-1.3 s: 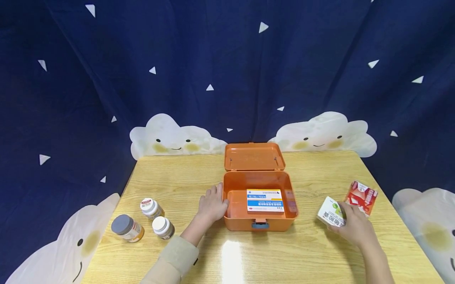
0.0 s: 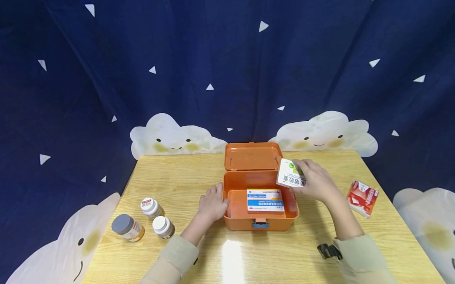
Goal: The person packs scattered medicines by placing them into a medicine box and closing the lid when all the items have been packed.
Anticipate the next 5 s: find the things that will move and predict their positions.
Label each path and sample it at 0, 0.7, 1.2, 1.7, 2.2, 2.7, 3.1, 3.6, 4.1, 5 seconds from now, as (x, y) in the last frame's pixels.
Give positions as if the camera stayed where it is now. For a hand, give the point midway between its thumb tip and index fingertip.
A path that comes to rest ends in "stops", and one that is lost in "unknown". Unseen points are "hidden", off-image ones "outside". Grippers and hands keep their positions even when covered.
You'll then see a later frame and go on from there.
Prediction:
white and green medicine box: (293, 174) (270, 173) (260, 180) (258, 188) (259, 194) (260, 197) (261, 198) (261, 198) (261, 198) (267, 198)
right hand: (294, 174) (271, 173) (260, 180) (257, 188) (258, 194) (259, 197) (260, 199) (260, 199) (260, 199) (261, 185)

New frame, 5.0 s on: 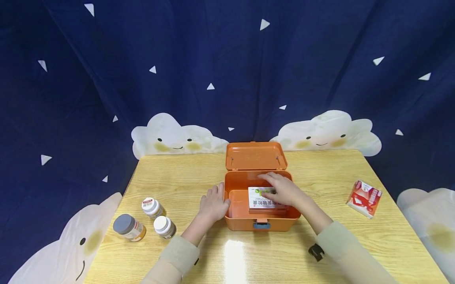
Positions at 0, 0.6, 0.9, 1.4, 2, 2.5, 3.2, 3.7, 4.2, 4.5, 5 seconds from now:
red medicine box: (365, 199) (365, 199) (365, 199) (365, 199) (365, 199) (366, 193) (362, 194) (357, 194) (348, 190) (342, 180) (331, 164)
right hand: (262, 185) (296, 165) (320, 161) (350, 170) (364, 186) (368, 195) (365, 199) (362, 199) (356, 192) (351, 183) (340, 167)

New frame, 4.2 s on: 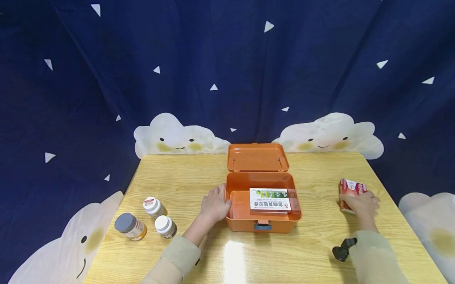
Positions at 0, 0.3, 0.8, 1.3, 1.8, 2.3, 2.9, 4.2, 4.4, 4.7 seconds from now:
red medicine box: (351, 192) (346, 182) (336, 166) (321, 159) (304, 157) (287, 162) (272, 174) (265, 194) stops
right hand: (358, 195) (352, 185) (342, 169) (328, 160) (310, 160) (293, 163) (277, 174) (270, 193) stops

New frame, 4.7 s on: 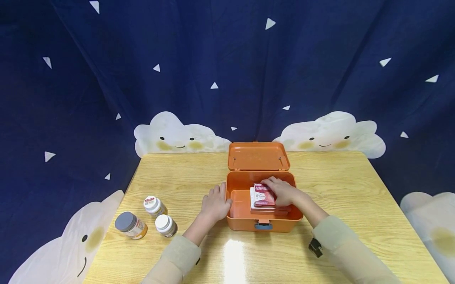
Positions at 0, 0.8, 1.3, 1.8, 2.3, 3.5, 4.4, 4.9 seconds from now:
left hand: (230, 190) (230, 190) (230, 190) (230, 190) (230, 190) (230, 189) (215, 190) (190, 198)
right hand: (269, 194) (270, 194) (268, 194) (278, 176) (294, 180) (297, 190) stops

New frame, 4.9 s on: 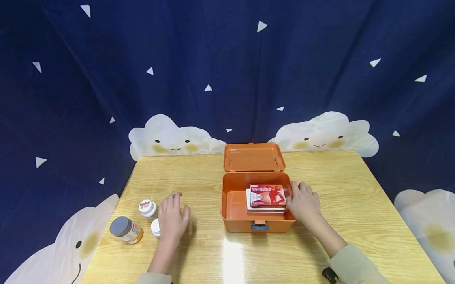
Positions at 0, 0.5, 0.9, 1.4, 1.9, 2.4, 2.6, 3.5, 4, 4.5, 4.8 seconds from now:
dark pill bottle with plain white cap: (156, 228) (156, 228) (156, 228) (163, 228) (165, 228) (169, 224) (173, 220) (192, 188) (213, 173) (233, 172) (239, 176)
left hand: (186, 200) (168, 216) (165, 221) (163, 221) (163, 222) (168, 217) (171, 213) (191, 180) (213, 166) (233, 164) (240, 168)

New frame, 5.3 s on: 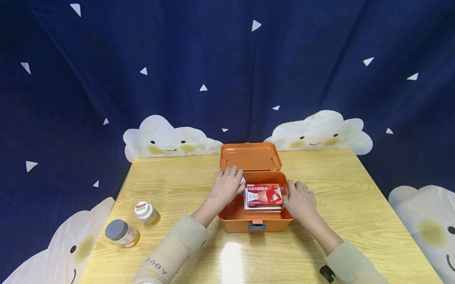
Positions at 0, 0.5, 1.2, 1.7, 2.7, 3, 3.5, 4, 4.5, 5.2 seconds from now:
dark pill bottle with plain white cap: (242, 183) (243, 189) hidden hidden hidden (236, 193) stops
left hand: (242, 177) (243, 182) (243, 186) (242, 187) (243, 185) (239, 183) (222, 178) (198, 181) (176, 187) (154, 195)

